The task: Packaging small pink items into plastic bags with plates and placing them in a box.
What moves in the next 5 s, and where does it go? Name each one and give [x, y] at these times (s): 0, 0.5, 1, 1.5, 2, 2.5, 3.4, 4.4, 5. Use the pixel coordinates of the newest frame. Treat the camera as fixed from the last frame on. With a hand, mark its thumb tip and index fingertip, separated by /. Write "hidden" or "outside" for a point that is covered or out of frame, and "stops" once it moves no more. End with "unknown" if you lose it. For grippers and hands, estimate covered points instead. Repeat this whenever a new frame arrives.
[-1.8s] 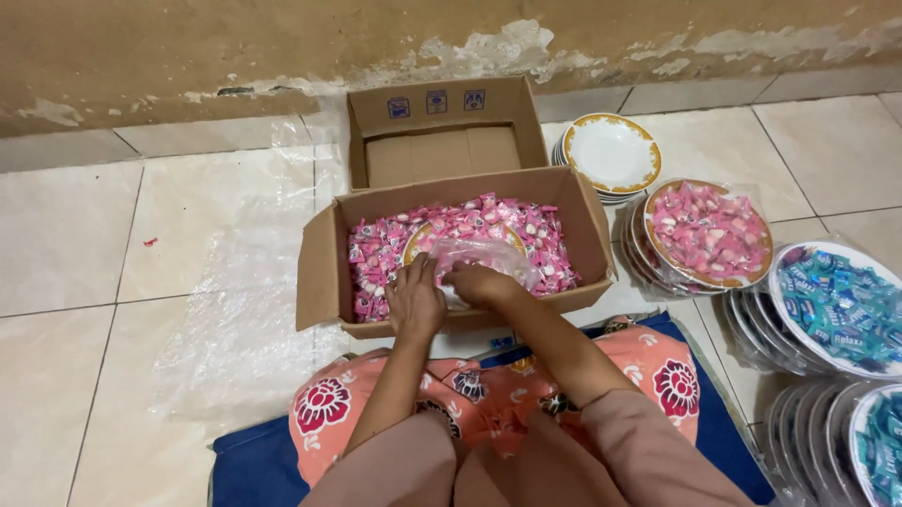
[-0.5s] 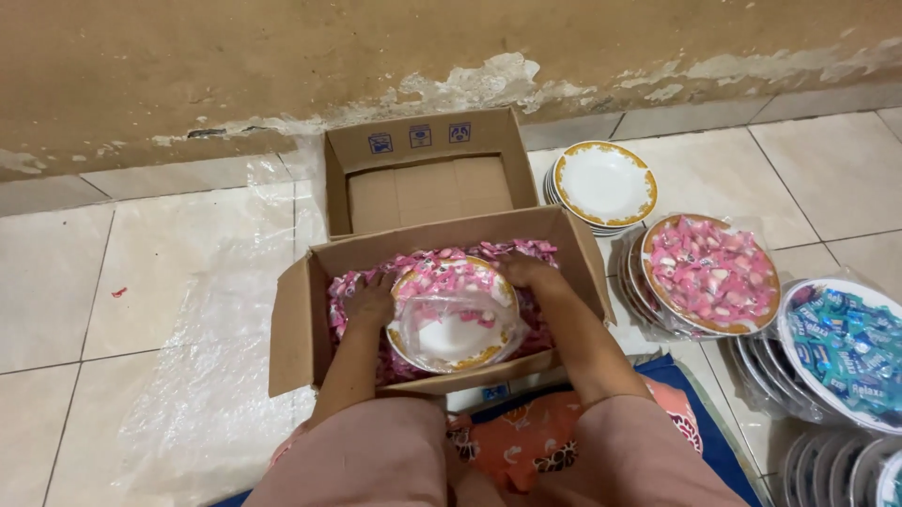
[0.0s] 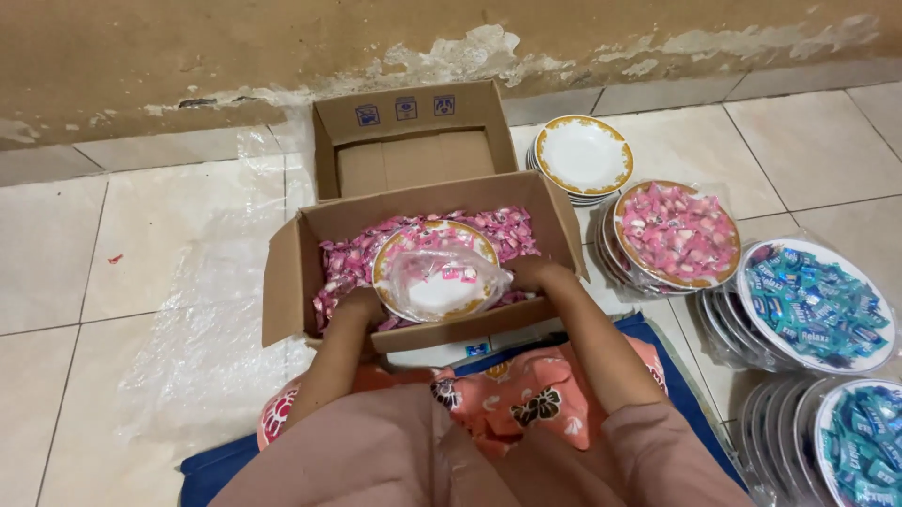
handful of pink candies: hidden hidden [523, 257] [519, 266] [492, 275] hidden hidden hidden hidden
left hand: [390, 312]/[378, 302] [392, 324]/[383, 312] [366, 308]/[360, 299] [361, 314]/[363, 299] [358, 309]/[357, 283] [363, 308]/[359, 283] [350, 296]/[353, 279] [386, 327]/[379, 313] [352, 306]/[354, 286]
right hand: [508, 292]/[496, 275] [517, 295]/[514, 285] [521, 269]/[511, 248] [524, 265]/[515, 254] [491, 271]/[486, 260] [528, 289]/[520, 283] [532, 256]/[524, 243] stops

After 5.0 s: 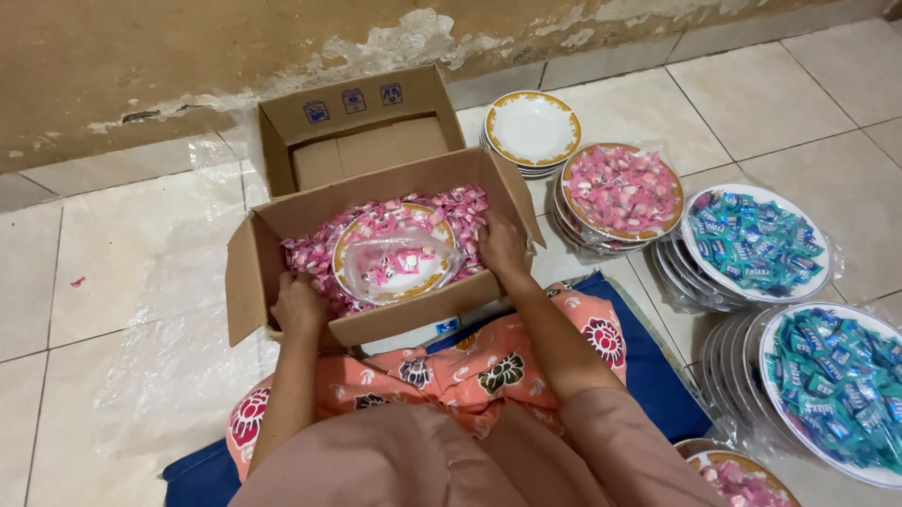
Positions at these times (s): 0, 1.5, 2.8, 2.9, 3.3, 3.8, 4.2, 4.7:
handful of pink candies: hidden [332, 281] [405, 264] [403, 267] [408, 271] hidden hidden hidden
handful of pink candies: hidden hidden hidden hidden hidden [485, 230] [489, 222] [447, 234]
left hand: [313, 298]/[315, 279] [337, 283]/[329, 273] [410, 291]/[409, 262] [394, 284]/[403, 261] [357, 318]/[343, 305] [328, 295]/[330, 290] [313, 289]/[315, 279] [312, 289]/[313, 278]
right hand: [482, 229]/[477, 219] [472, 275]/[469, 264] [475, 268]/[467, 252] [474, 275]/[466, 255] [479, 258]/[470, 241] [477, 251]/[473, 236] [476, 226]/[478, 217] [453, 233]/[439, 224]

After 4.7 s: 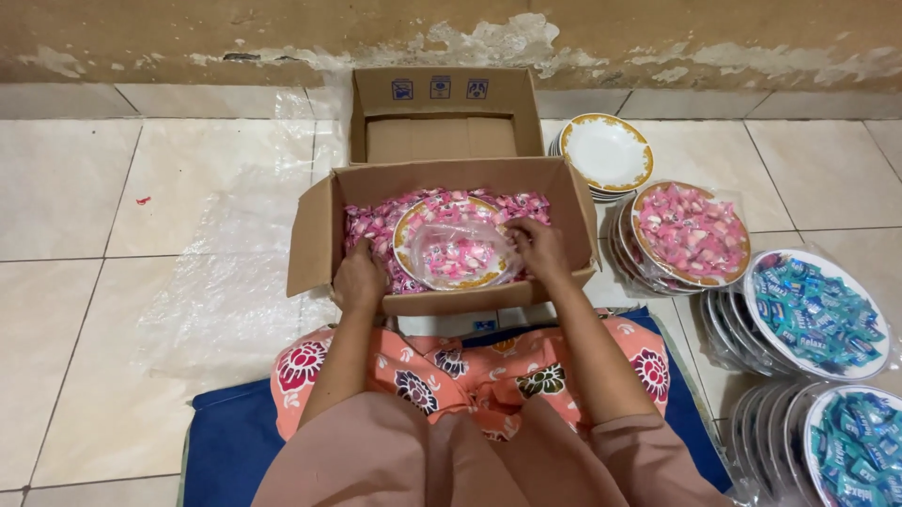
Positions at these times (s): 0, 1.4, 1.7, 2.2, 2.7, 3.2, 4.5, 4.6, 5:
handful of pink candies: hidden [383, 253] [440, 266] hidden hidden hidden hidden hidden hidden
left hand: [372, 259]/[373, 248] [387, 261]/[383, 248] [445, 275]/[450, 258] [419, 254]/[429, 243] [417, 288]/[395, 269] [411, 284]/[399, 274] [397, 282]/[398, 276] stops
right hand: [515, 236]/[504, 224] [534, 248]/[531, 228] [537, 242]/[540, 217] [537, 240]/[545, 219] [510, 267]/[501, 243] [433, 286]/[434, 257] [455, 283]/[450, 283] [453, 280]/[445, 278] [459, 279]/[449, 272]

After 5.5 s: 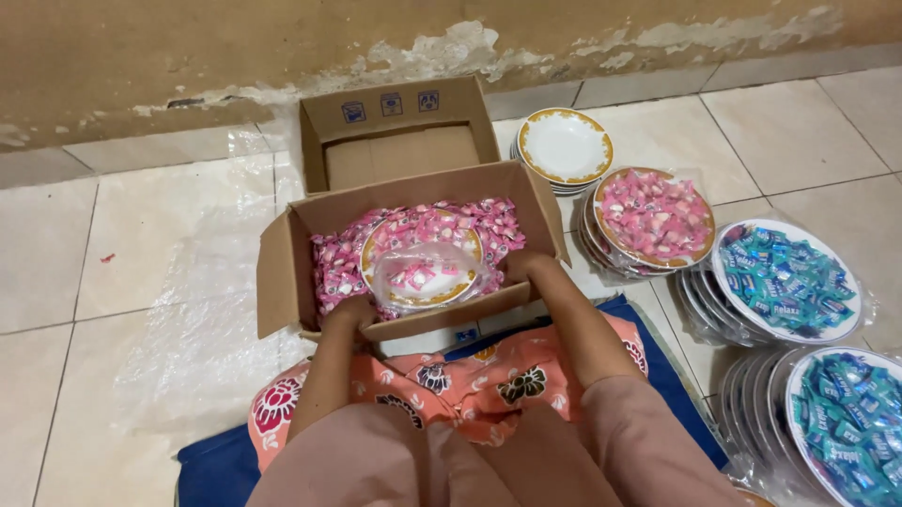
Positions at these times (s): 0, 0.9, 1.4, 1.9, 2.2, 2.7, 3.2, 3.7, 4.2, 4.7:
handful of pink candies: hidden [515, 238] [518, 238] [519, 240] [450, 271] hidden hidden hidden hidden hidden
handful of pink candies: hidden hidden hidden hidden hidden hidden hidden hidden [362, 266] [423, 265]
left hand: [373, 321]/[375, 312] [354, 280]/[349, 281] [409, 282]/[407, 271] [396, 284]/[393, 254] [396, 287]/[390, 254] [358, 271]/[342, 246] [378, 317]/[374, 309] [355, 285]/[354, 283] [364, 279]/[370, 251] [427, 277]/[439, 250]
right hand: [503, 291]/[500, 273] [510, 244]/[503, 225] [511, 242]/[509, 227] [510, 246]/[509, 227] [443, 285]/[435, 265] [481, 239]/[474, 228] [504, 284]/[498, 270] [508, 250]/[490, 234] [512, 236]/[506, 209] [515, 233]/[509, 218]

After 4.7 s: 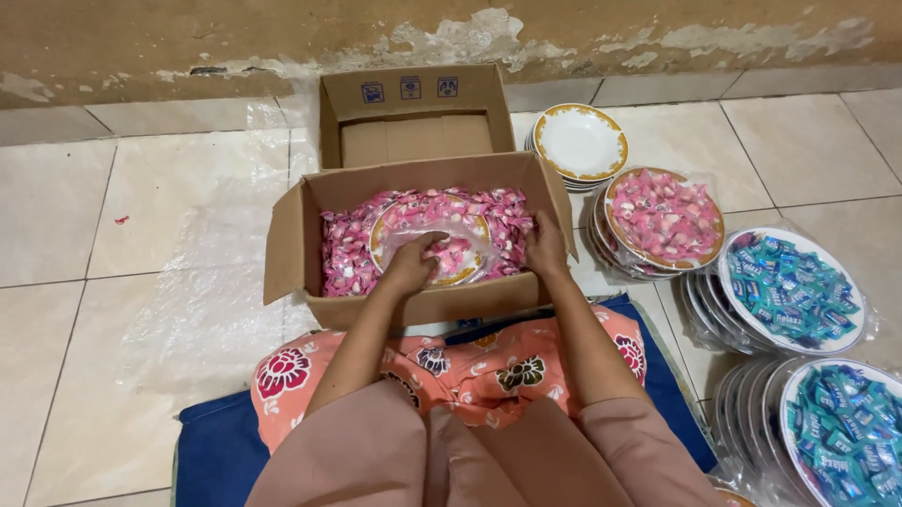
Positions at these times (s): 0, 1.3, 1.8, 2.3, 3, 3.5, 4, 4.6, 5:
handful of pink candies: hidden hidden hidden [352, 258] [416, 253] hidden hidden hidden hidden
handful of pink candies: hidden hidden hidden [531, 229] [538, 228] [535, 233] [465, 250] hidden hidden
left hand: [437, 264]/[450, 239] [383, 307]/[385, 301] [378, 285]/[372, 281] [359, 265]/[362, 247] [425, 263]/[428, 244] [373, 260]/[371, 242] [378, 265]/[381, 259] [383, 291]/[361, 267] [386, 296]/[375, 287]
right hand: [527, 229]/[523, 214] [505, 279]/[498, 257] [509, 254]/[509, 243] [520, 235]/[516, 214] [526, 227]/[525, 214] [527, 236]/[519, 213] [467, 251]/[455, 237] [506, 280]/[507, 270] [509, 267]/[508, 266]

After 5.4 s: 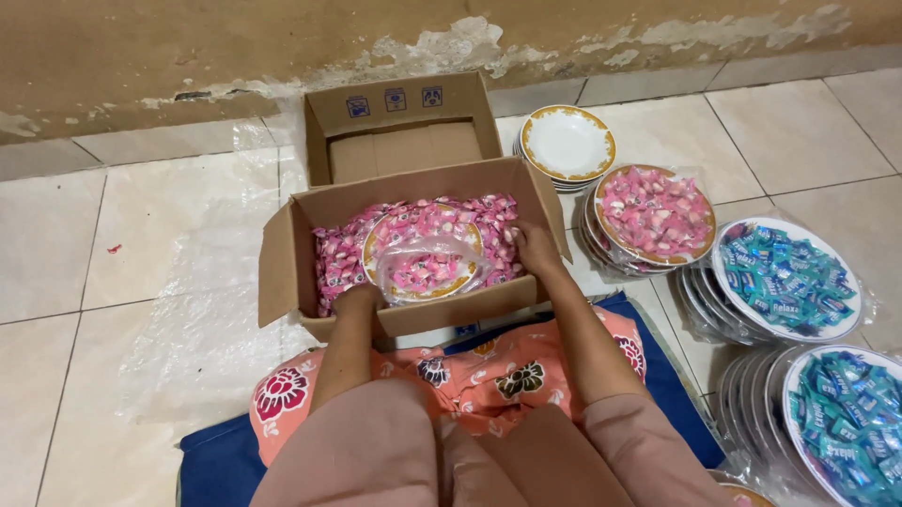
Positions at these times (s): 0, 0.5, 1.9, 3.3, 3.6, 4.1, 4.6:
handful of pink candies: hidden hidden hidden hidden hidden [505, 251] [518, 237]
left hand: [379, 308]/[370, 300] [354, 290]/[349, 275] [442, 286]/[442, 270] [366, 249]/[365, 245] [374, 327]/[368, 297] [344, 291]/[357, 280] [356, 260]/[368, 256]
right hand: [513, 232]/[504, 223] [508, 234]/[506, 219] [507, 247]/[504, 240] [493, 289]/[490, 275] [489, 297]/[488, 282] [497, 258]/[499, 246] [505, 235]/[508, 233]

